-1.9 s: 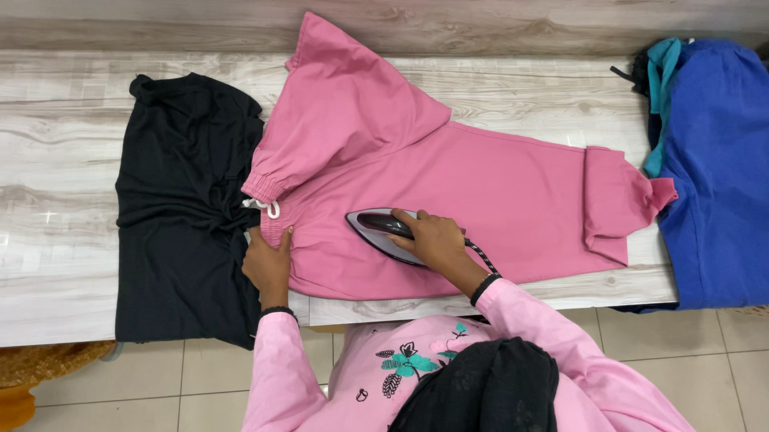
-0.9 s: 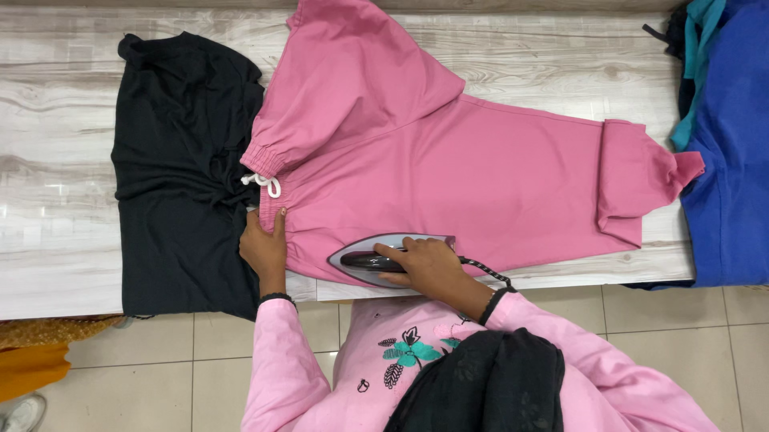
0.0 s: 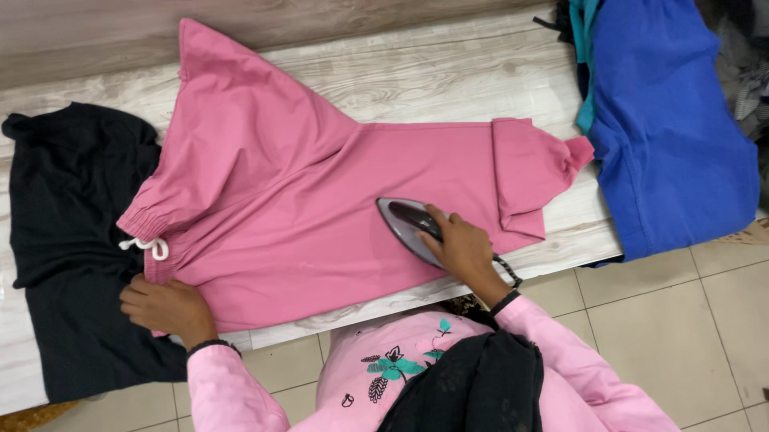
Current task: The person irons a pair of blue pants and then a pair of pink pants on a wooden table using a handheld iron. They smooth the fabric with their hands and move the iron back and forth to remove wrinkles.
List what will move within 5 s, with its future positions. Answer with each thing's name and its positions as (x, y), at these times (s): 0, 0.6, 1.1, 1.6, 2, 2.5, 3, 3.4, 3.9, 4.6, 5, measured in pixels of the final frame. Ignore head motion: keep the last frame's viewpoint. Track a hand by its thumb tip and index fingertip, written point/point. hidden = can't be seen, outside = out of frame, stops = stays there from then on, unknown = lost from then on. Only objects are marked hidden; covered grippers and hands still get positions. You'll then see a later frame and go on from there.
grey and black clothes iron: (418, 230) (427, 215) (427, 215) (462, 188) (511, 185) (557, 188) (500, 192) (479, 193) (561, 179) (643, 203) (645, 204)
pink drawstring pants: (336, 204) (342, 189) (352, 187) (361, 186) (361, 186) (361, 186) (367, 184) (359, 192) stops
left hand: (173, 273)/(147, 278) (355, 220)/(342, 202) (357, 217)/(344, 199) (359, 218)/(345, 197) (361, 216)/(348, 195) (401, 218)/(375, 192) (403, 238)/(426, 208) (363, 255)/(376, 222) (404, 268)/(391, 225) (469, 266)/(457, 214) (467, 264)/(455, 211)
right hand: (421, 236)/(429, 204) (549, 168)/(610, 144) (621, 157)/(660, 126) (488, 194)/(469, 158) (529, 193)/(523, 152) (579, 198)/(571, 158) (519, 200)/(506, 158) (495, 199)/(477, 168) (562, 177)/(594, 148) (625, 235)/(665, 210) (611, 230)/(643, 220)

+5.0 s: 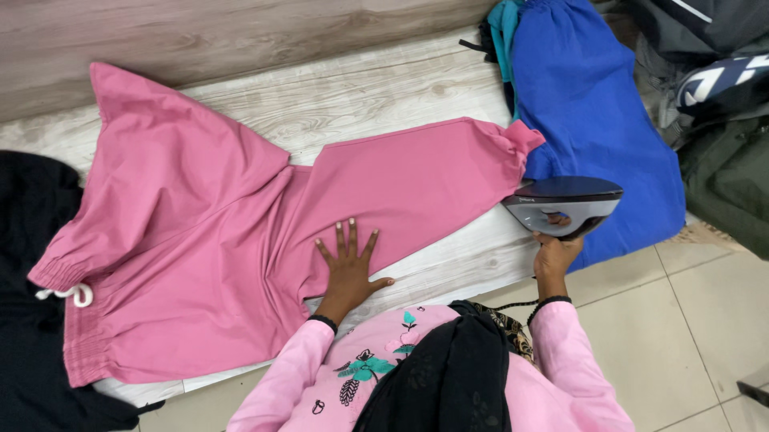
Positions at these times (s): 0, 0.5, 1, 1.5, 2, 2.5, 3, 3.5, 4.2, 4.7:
grey and black clothes iron: (561, 208) (532, 224) stops
pink drawstring pants: (279, 226) (279, 226) (293, 242) (310, 253) (253, 202) (313, 224) (319, 214) (315, 217) (319, 218) (311, 221)
black garment: (32, 294) (32, 294) (32, 294) (32, 294) (32, 294) (32, 294) outside outside stops
left hand: (393, 283)/(377, 230) (159, 239)/(133, 224) (77, 224)/(60, 227) (91, 294)/(63, 284) outside (104, 352)/(92, 340) outside (183, 323)/(152, 330) (178, 311)/(179, 322) (164, 321)/(154, 342)
right hand: (536, 235)/(563, 223) (464, 246)/(477, 239) (276, 202)/(262, 187) (200, 161)/(210, 133) (231, 119)/(214, 105) (301, 216)/(290, 203) (266, 258)/(246, 236) (231, 267)/(216, 262) (243, 233)/(219, 225) (304, 161)/(301, 166)

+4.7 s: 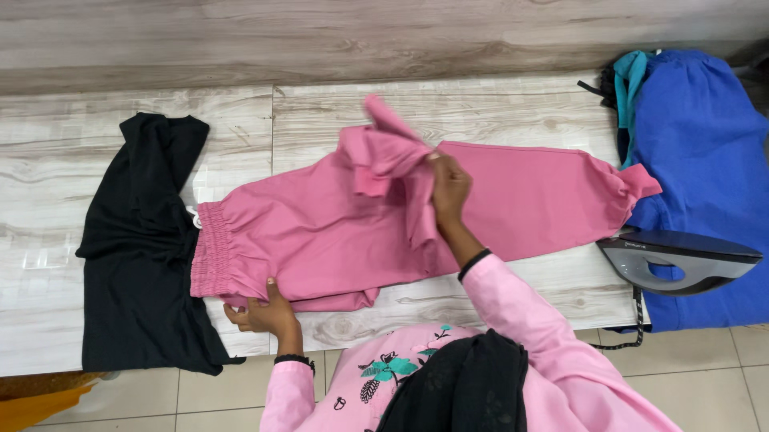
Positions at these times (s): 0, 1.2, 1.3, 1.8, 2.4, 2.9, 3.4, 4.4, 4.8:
pink drawstring pants: (408, 216) (365, 185) (365, 193) (367, 211) (361, 210) (329, 208) (272, 271) (394, 287) (379, 210)
left hand: (272, 279)/(259, 295) (122, 230)/(131, 204) (123, 242)/(134, 221) (143, 249)/(146, 236) (107, 262)/(128, 238) (49, 249)/(63, 221) (72, 250)/(76, 236) (212, 185)/(185, 174) (192, 145)/(159, 132)
right hand: (436, 158)/(429, 162) (520, 196)/(556, 184) (527, 205)/(563, 193) (592, 155)/(603, 153) (471, 248)/(487, 208) (488, 238)/(477, 221) (685, 192)/(681, 192) (748, 222)/(728, 209) (669, 130)/(671, 120)

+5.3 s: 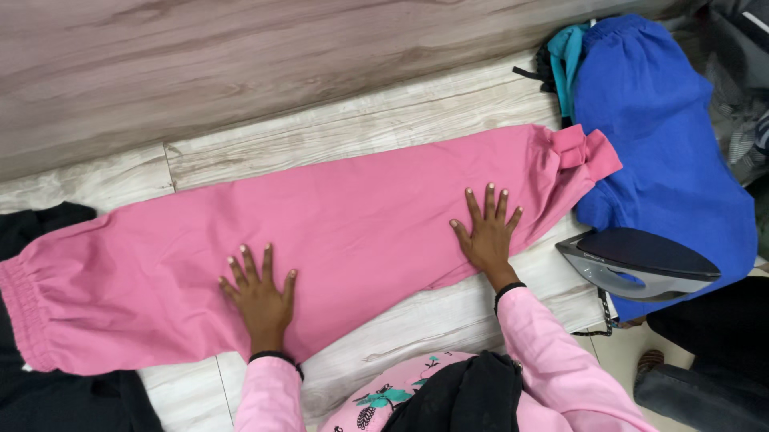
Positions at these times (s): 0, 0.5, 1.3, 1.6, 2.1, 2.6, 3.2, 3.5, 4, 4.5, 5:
grey and black clothes iron: (634, 264) (634, 264) (634, 264) (634, 264) (634, 264) (634, 264) (457, 286) (373, 327) (461, 237) (402, 252) (501, 215)
pink drawstring pants: (312, 246) (317, 235) (310, 225) (316, 234) (318, 254) (313, 259) stops
left hand: (294, 270)/(267, 244) (308, 269)/(276, 249) (219, 323)/(209, 323) (222, 332)/(220, 316) (242, 366)/(239, 344) (331, 300)/(306, 279) (331, 292)/(309, 272) (329, 295)/(307, 274) (329, 297)/(305, 277) (349, 275)/(329, 251) (350, 275)/(329, 252)
right hand: (450, 221)/(468, 189) (497, 227)/(518, 205) (551, 169)/(536, 162) (539, 175)/(542, 169) (508, 226)/(523, 196) (604, 284)/(666, 280) (455, 246)/(466, 218) (391, 273)/(387, 244) (471, 193)/(483, 170) (415, 210)/(425, 183) (506, 182)/(527, 166)

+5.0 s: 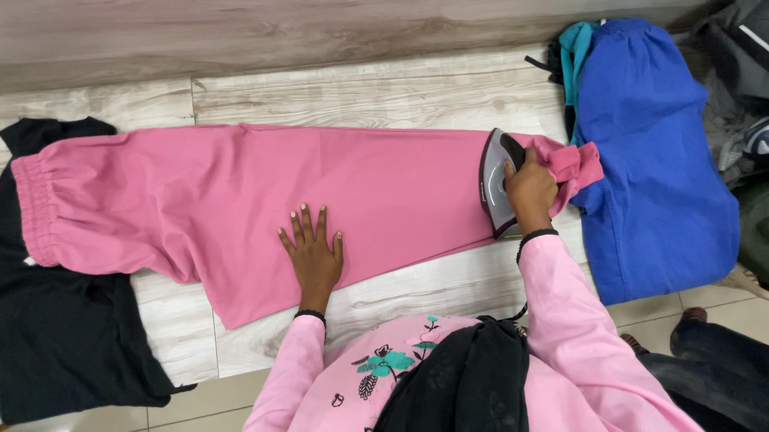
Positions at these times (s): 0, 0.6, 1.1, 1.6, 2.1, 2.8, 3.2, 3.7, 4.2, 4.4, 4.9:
grey and black clothes iron: (503, 182) (532, 207) (532, 192) (526, 192) (357, 233) (333, 208) (338, 168) (333, 256) (341, 268) (355, 272) (398, 215)
left hand: (340, 232)/(322, 207) (343, 232)/(328, 205) (343, 232)/(327, 205) (345, 236)/(331, 210) (315, 262)/(311, 248) (315, 264)/(307, 259) (310, 262)/(304, 256) (264, 274)/(254, 261) (261, 247)/(257, 238) (294, 239)/(292, 226) (315, 248)/(301, 222)
right hand: (506, 166)/(528, 154) (536, 188)/(558, 179) (534, 175)/(557, 169) (521, 174)/(540, 168) (352, 238)/(351, 208) (332, 215)/(330, 186) (332, 162)/(339, 138) (334, 267)/(326, 240) (345, 277)/(335, 248) (358, 279)/(350, 249) (392, 202)/(408, 188)

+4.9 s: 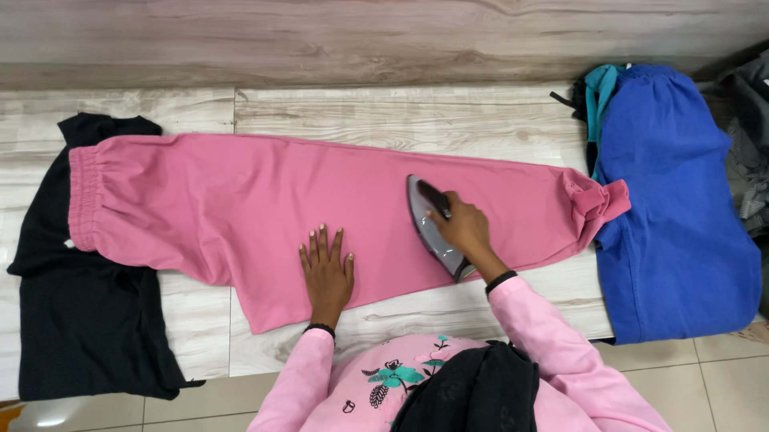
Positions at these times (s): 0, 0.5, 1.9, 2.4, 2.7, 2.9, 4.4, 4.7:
grey and black clothes iron: (437, 226) (415, 188) (555, 204) (564, 199) (572, 195) (567, 193) (338, 231) (325, 279)
pink drawstring pants: (339, 223) (339, 223) (339, 223) (339, 223) (339, 223) (339, 223) (364, 217) (368, 217)
left hand: (351, 254)/(338, 229) (353, 253)/(340, 226) (426, 267)/(408, 235) (428, 269)/(413, 236) (430, 289)/(427, 256) (423, 285)/(422, 256) (250, 280)/(253, 285) (246, 281)/(248, 284)
right hand: (428, 213)/(444, 200) (408, 172)/(424, 160) (564, 185)/(590, 175) (573, 179)/(596, 170) (578, 174)/(601, 163) (565, 178)/(579, 161) (325, 219)/(331, 194) (317, 282)/(308, 252)

